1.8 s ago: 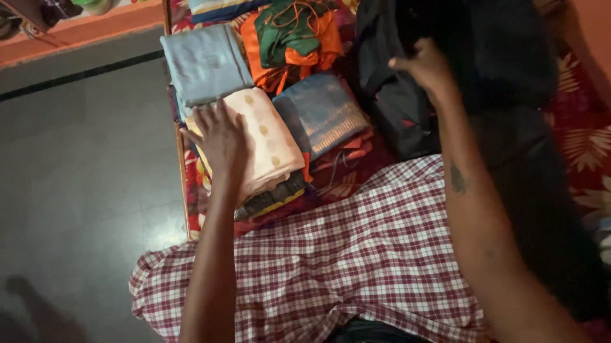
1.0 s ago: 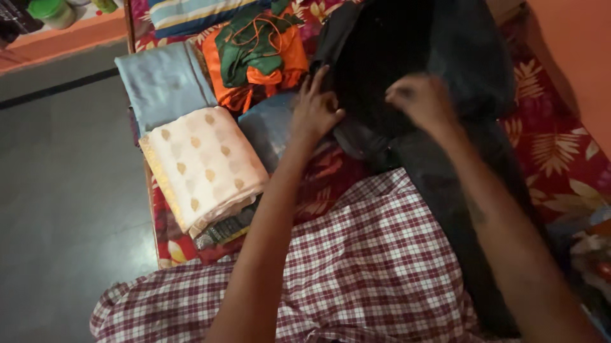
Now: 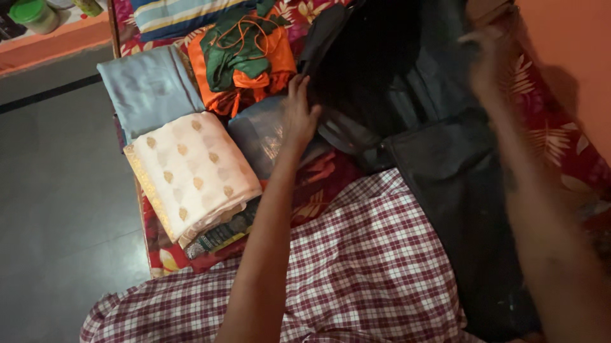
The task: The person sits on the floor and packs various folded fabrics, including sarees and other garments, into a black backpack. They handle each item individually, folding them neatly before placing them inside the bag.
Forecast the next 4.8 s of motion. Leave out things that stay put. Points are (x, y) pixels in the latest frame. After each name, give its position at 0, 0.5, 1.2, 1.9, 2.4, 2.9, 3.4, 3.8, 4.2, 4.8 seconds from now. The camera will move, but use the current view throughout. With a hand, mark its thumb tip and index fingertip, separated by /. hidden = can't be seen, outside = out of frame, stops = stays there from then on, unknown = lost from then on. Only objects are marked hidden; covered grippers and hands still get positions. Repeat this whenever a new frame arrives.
black backpack: (399, 74) (396, 71) (402, 71) (400, 64) (395, 61) (392, 65) (394, 65) (396, 65) (388, 62) (394, 65)
left hand: (316, 107)/(306, 76) (323, 108)/(308, 72) (324, 107)/(308, 70) (324, 101)/(318, 83) (318, 96)/(319, 78) (317, 99)/(319, 80) (315, 103)/(325, 90) (336, 107)/(321, 95) (330, 107)/(328, 84) (340, 95)/(333, 69)
right hand: (479, 52)/(463, 35) (396, 109)/(393, 93) (399, 129)/(399, 123) (490, 1)/outside (452, 23)/outside (444, 79)/(464, 57) (447, 74)/(472, 56) (460, 84)/(487, 68) (454, 61)/(478, 29) (481, 36)/(495, 3)

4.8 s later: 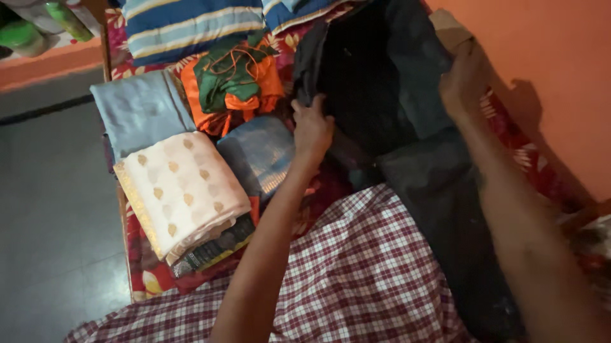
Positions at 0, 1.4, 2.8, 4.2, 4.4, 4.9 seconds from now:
black backpack: (377, 93) (394, 86) (389, 88) stops
left hand: (328, 119)/(322, 96) (321, 140)/(306, 101) (325, 149)/(311, 108) (321, 149)/(311, 131) (322, 148)/(309, 128) (321, 149)/(311, 122)
right hand: (451, 72)/(462, 44) (330, 60)/(320, 29) (358, 146)/(365, 134) (354, 138)/(359, 119) (351, 140)/(358, 120) (340, 79)/(335, 64)

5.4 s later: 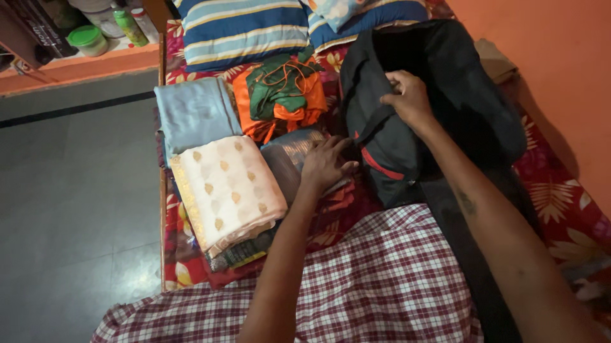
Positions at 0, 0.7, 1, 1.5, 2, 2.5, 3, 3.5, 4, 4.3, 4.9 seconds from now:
right hand: (382, 100)/(381, 81) (371, 106)/(369, 88) (370, 106)/(366, 89) (367, 110)/(365, 92) (377, 100)/(382, 83) (371, 100)/(373, 86) (375, 141)/(366, 127) (376, 135)/(379, 112) (320, 151)/(316, 134) (316, 164)/(313, 145) (325, 166)/(331, 141)

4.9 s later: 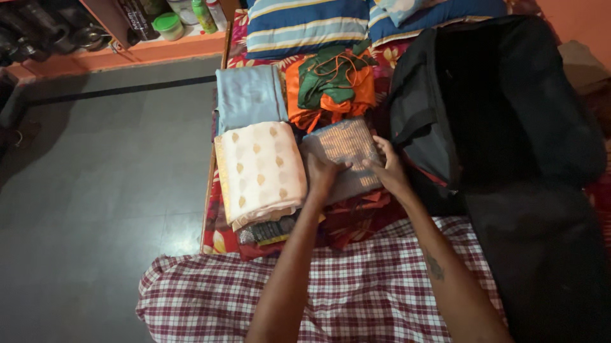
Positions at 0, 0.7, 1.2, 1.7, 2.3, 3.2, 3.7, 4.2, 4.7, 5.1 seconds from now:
folded blue and copper saree bundle: (344, 160) (349, 162) (351, 165) (347, 166) (357, 173) (359, 175) (363, 178) (354, 170) (358, 166) (356, 160)
left hand: (350, 163)/(331, 155) (343, 157)/(317, 151) (343, 162)/(340, 160) (344, 167)/(333, 160) (340, 160)/(321, 157) (340, 163)/(328, 152) (361, 165)/(330, 148) (335, 160)/(341, 162) (343, 149)/(331, 136) (337, 142)/(328, 132)
right hand: (364, 162)/(374, 137) (370, 164)/(380, 139) (367, 167)/(380, 143) (368, 162)/(378, 157) (379, 164)/(386, 153) (389, 152)/(398, 146) (388, 154)/(394, 148) (369, 165)/(388, 146) (375, 164)/(392, 134) (380, 169)/(376, 149)

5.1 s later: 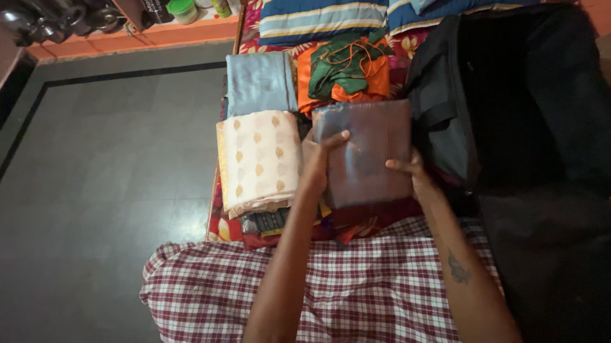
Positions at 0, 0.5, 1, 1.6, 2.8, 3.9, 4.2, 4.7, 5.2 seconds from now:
folded blue and copper saree bundle: (365, 153) (369, 155) (373, 146) (369, 163) (367, 165) (402, 99) (409, 80) (407, 120) (448, 116)
left hand: (346, 134)/(338, 123) (363, 168)/(334, 146) (358, 167)/(338, 143) (356, 168)/(357, 165) (353, 168)/(345, 151) (359, 162)/(349, 149) (359, 150)/(398, 173) (333, 91)/(386, 95) (387, 81)/(430, 90)
right hand: (390, 164)/(387, 143) (391, 162)/(393, 141) (400, 167)/(401, 139) (390, 161)/(387, 148) (384, 173)/(385, 146) (433, 88)/(419, 83) (448, 72)/(425, 66) (444, 111)/(424, 114) (489, 110)/(473, 106)

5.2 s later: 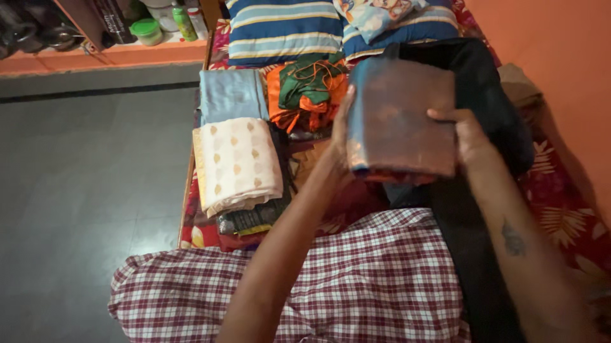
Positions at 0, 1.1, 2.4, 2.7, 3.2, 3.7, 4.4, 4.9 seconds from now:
black backpack: (463, 119) (451, 112) (452, 115) (455, 114) (436, 121) (436, 124) (437, 124) (441, 121)
folded blue and copper saree bundle: (402, 118) (424, 160) (422, 159) (417, 157) (409, 154) stops
left hand: (350, 87)/(386, 96) (402, 139)/(400, 118) (406, 143)/(398, 111) (444, 135)/(443, 119) (398, 159)/(392, 151) (397, 163)/(390, 155) (403, 167)/(396, 149) (400, 149)/(398, 134)
right hand: (434, 112)/(422, 112) (432, 154)/(433, 155) (393, 145)/(400, 132) (409, 130)/(420, 116) (425, 180)/(424, 145) (414, 176)/(418, 140) (422, 168)/(404, 146) (404, 157)/(401, 140)

